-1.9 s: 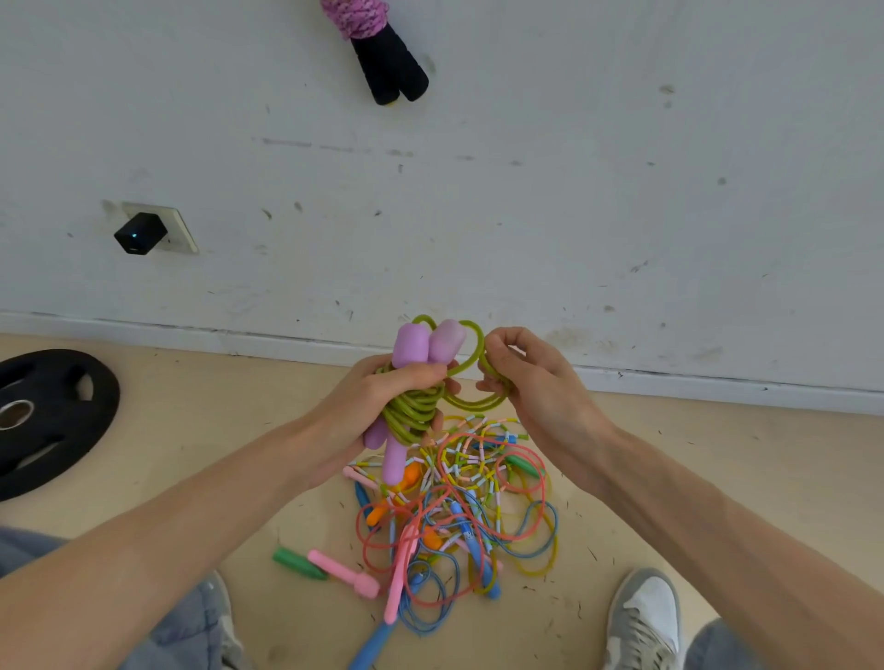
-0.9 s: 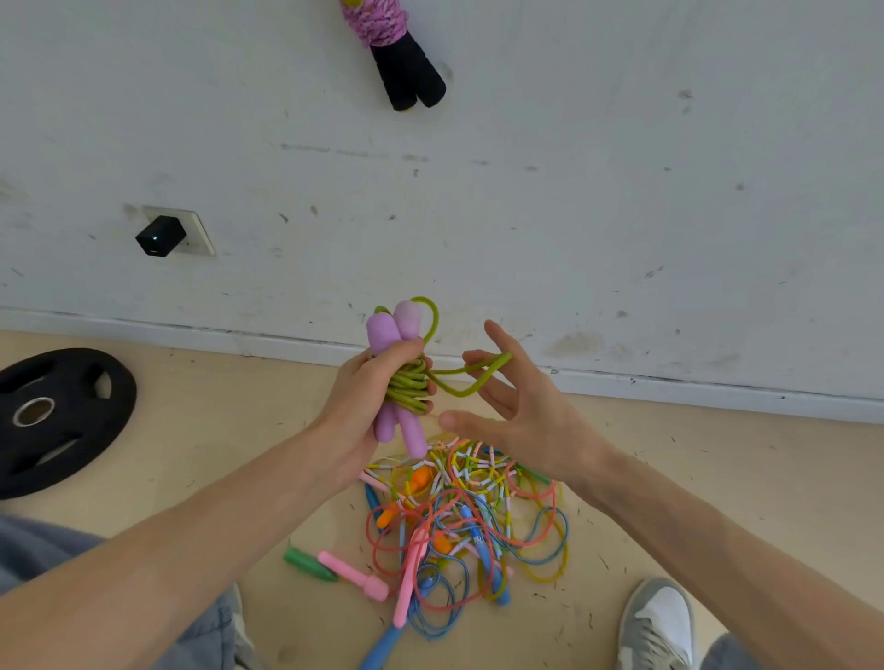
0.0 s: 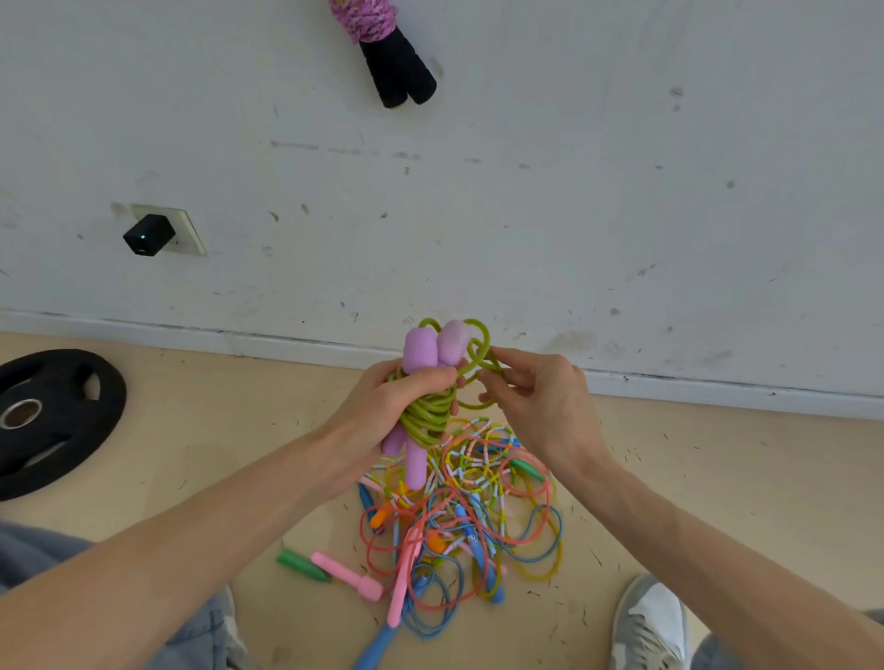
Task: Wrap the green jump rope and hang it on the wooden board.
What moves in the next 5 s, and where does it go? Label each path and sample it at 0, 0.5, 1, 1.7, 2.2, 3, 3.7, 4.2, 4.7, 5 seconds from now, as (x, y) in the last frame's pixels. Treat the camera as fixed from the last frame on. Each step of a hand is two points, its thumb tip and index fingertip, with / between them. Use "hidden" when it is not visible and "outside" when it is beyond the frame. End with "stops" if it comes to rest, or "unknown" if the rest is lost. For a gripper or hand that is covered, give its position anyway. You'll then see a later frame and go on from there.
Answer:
green jump rope with purple handles: (430, 398) (425, 400) (423, 400) (423, 427) (408, 424) (444, 442) (526, 413) (464, 472) (488, 369) (448, 328)
left hand: (457, 369)/(459, 382) (448, 378)/(468, 385) (451, 382)/(456, 387) (444, 417)/(435, 430) (429, 414)/(425, 414) (480, 436)/(455, 429) (486, 429)/(480, 339) (507, 441)/(488, 432) (485, 335)/(484, 318) (424, 161)/(424, 175)
right hand: (486, 372)/(479, 349) (480, 367)/(469, 350) (463, 369)/(475, 305) (518, 313)/(509, 326) (497, 348)/(492, 355) (537, 312)/(529, 336) (492, 304)/(483, 344) (507, 304)/(499, 340) (463, 255)/(461, 298) (423, 79)/(419, 150)

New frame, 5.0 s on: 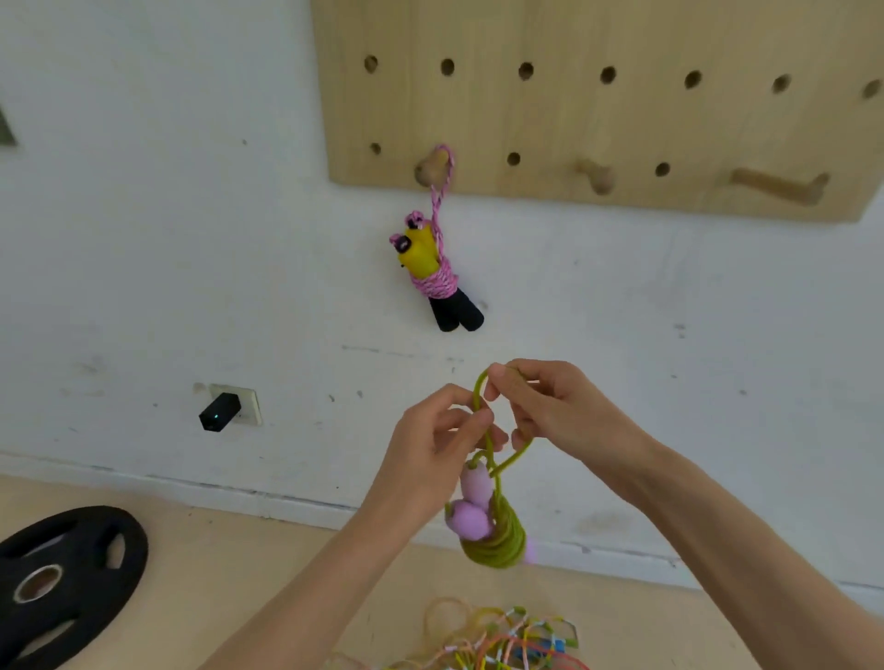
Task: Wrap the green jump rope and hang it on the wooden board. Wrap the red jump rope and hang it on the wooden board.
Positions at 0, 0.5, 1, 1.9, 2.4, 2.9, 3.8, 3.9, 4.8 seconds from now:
green jump rope with purple handles: (489, 517) (437, 351) (447, 288) (481, 286) (462, 289) stops
red jump rope with pink handles: (490, 652) (490, 652) (490, 652) (490, 652) (490, 652) (490, 652) outside outside outside
left hand: (487, 409)/(486, 419) (416, 214)/(415, 221) (426, 159)/(409, 166) (450, 203)/(432, 196) (346, 263)/(359, 235) outside/(446, 669) (448, 649)/(451, 647) (458, 623)/(460, 622) (410, 502)/(423, 507)
right hand: (491, 361)/(484, 405) (469, 249)/(453, 259) (472, 182)/(459, 192) (480, 184)/(472, 197) (495, 218)/(486, 223) outside (489, 634)/(490, 635) (491, 606)/(489, 604) (618, 494)/(607, 493)

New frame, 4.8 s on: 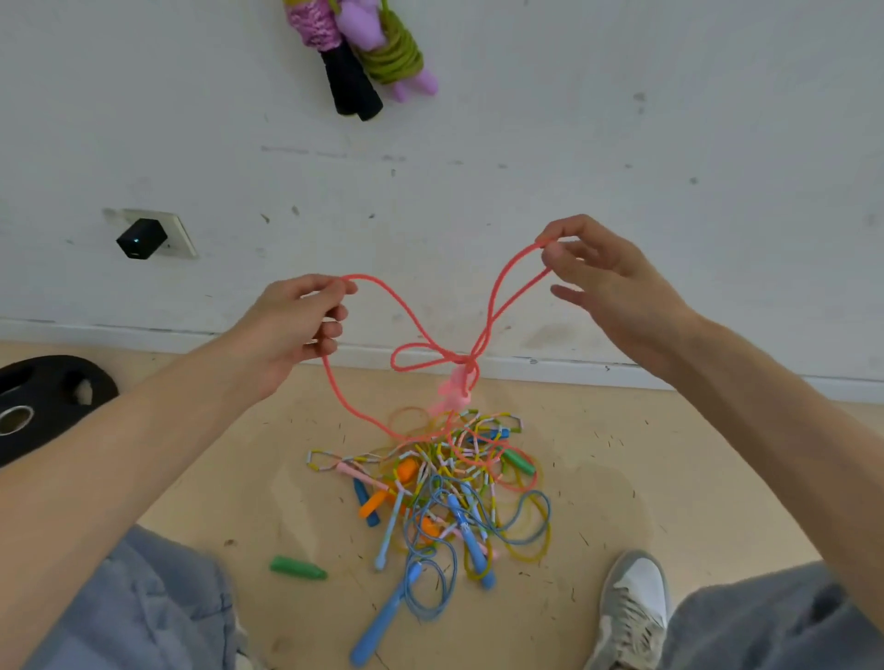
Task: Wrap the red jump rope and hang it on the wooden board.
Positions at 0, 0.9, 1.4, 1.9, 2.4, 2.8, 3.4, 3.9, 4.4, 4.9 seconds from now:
red jump rope with pink handles: (456, 366) (445, 320) (428, 346) (484, 383) (470, 371) (455, 362) (464, 369) (428, 372) (451, 383) (466, 365)
left hand: (344, 287)/(358, 291) (342, 215)/(363, 210) (421, 247)/(431, 177) (450, 413)/(475, 386) (476, 367)/(485, 373) (390, 251)/(421, 264) (460, 399)/(474, 397) (385, 244)/(404, 240) (412, 385)/(460, 361) (424, 311)/(446, 319)
right hand: (547, 249)/(536, 252) (561, 245)/(559, 273) (421, 401)/(411, 351) (459, 275)/(454, 319) (455, 273)/(452, 317) (443, 394)/(431, 374) (473, 277)/(452, 315) (436, 410)/(428, 398) (465, 282)/(452, 307) (498, 295)/(493, 265)

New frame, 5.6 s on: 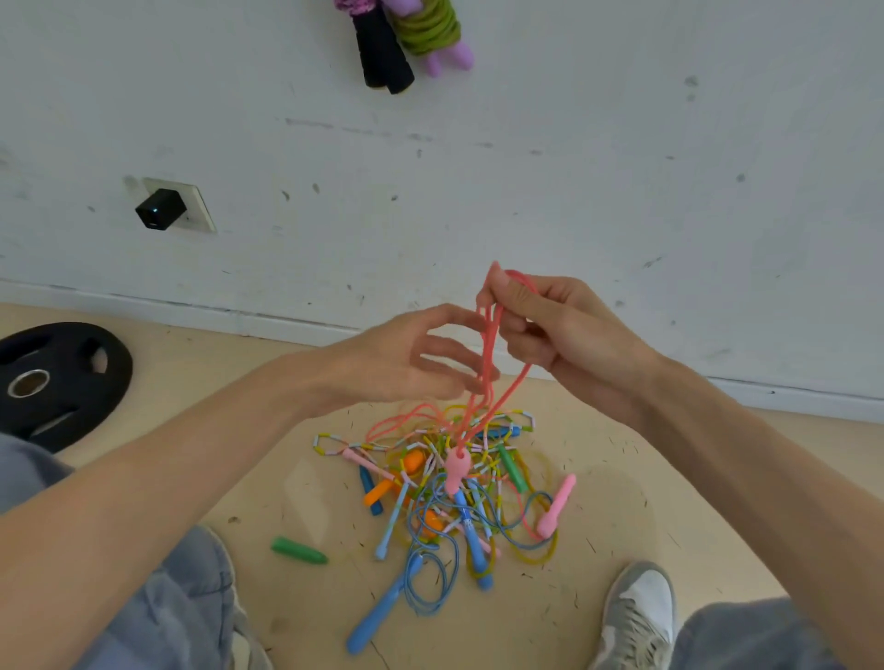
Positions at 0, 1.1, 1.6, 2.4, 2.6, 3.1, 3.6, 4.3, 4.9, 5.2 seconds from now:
red jump rope with pink handles: (482, 387) (437, 369) (476, 396) (470, 364) (481, 370) (441, 398) (432, 378) (462, 386) (444, 438) (420, 420)
left hand: (464, 392)/(492, 342) (437, 246)/(455, 210) (448, 317)/(436, 327) (473, 364)/(497, 360) (483, 416)/(497, 427) (458, 310)/(485, 308) (433, 278)/(442, 291) (483, 370)/(485, 311) (470, 367)/(473, 379) (458, 372)/(472, 372)
right hand: (493, 275)/(476, 311) (454, 407)/(440, 375) (483, 291)/(470, 315) (520, 226)/(504, 250) (536, 200)/(520, 225) (464, 361)/(439, 386) (471, 344)/(451, 334) (494, 299)/(485, 299) (470, 355)/(458, 320) (472, 351)/(468, 374)

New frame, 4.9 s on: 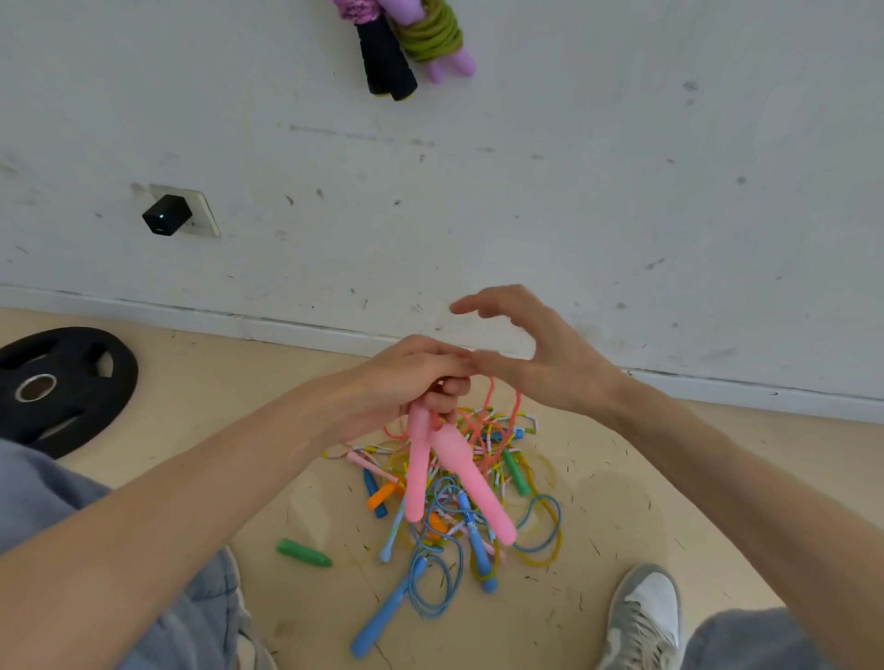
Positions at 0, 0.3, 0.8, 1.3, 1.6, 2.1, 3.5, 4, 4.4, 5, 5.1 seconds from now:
red jump rope with pink handles: (449, 439) (425, 422) (455, 406) (442, 377) (440, 368) (451, 374) (423, 324) (453, 406) (413, 337) (522, 444) (489, 394)
left hand: (474, 369)/(477, 380) (462, 374)/(476, 374) (475, 359)/(504, 393) (454, 376)/(478, 383) (446, 369)/(466, 373) (452, 381)/(459, 409) (427, 343)/(435, 346) (453, 436)/(474, 379) (424, 350)/(409, 344) (529, 475)/(543, 428) (506, 412)/(514, 400)
right hand: (473, 358)/(461, 322) (476, 354)/(472, 376) (519, 301)/(503, 323) (525, 329)/(509, 317) (493, 355)/(492, 305) (497, 357)/(486, 356) (498, 406)/(491, 423) (447, 436)/(463, 462) (511, 435)/(511, 440) (517, 388)/(516, 389) (508, 438)/(522, 445)

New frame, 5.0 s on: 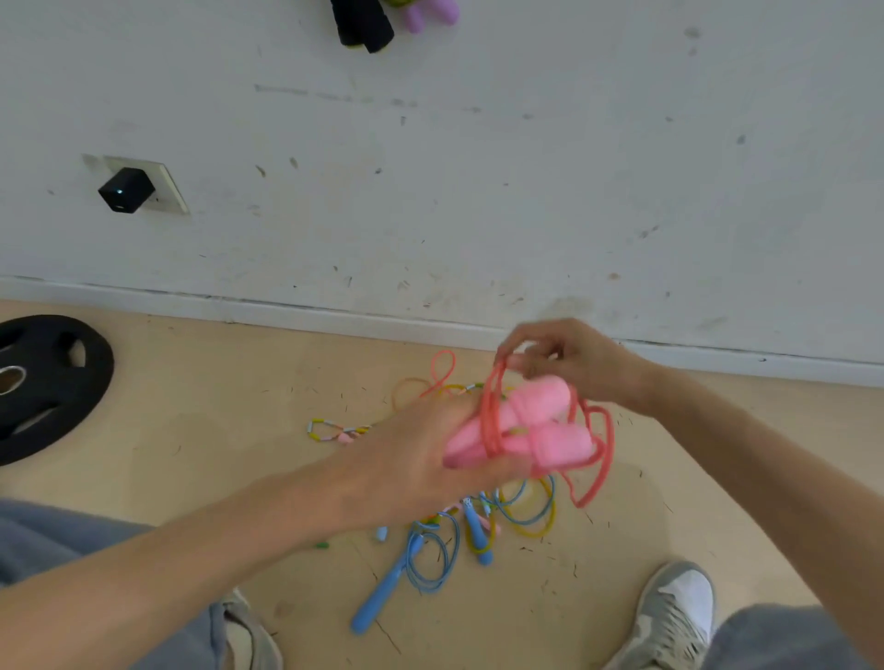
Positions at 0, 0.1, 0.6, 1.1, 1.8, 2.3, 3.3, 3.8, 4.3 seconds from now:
red jump rope with pink handles: (518, 426) (482, 375) (378, 317) (498, 454) (440, 362) (426, 330) (424, 378) (515, 412) (426, 294)
left hand: (527, 461)/(541, 410) (502, 395)/(509, 381) (399, 326)/(370, 332) (487, 480)/(492, 436) (437, 396)/(437, 408) (432, 348)/(428, 375) (407, 384)/(394, 368) (498, 436)/(479, 422) (420, 322)/(398, 329)
right hand: (510, 367)/(510, 368) (503, 418)/(517, 425) (475, 397)/(489, 411) (483, 350)/(485, 362) (473, 415)/(483, 436) (458, 435)/(445, 435) (456, 393)/(461, 398) (523, 408)/(524, 412) (493, 399)/(499, 420)

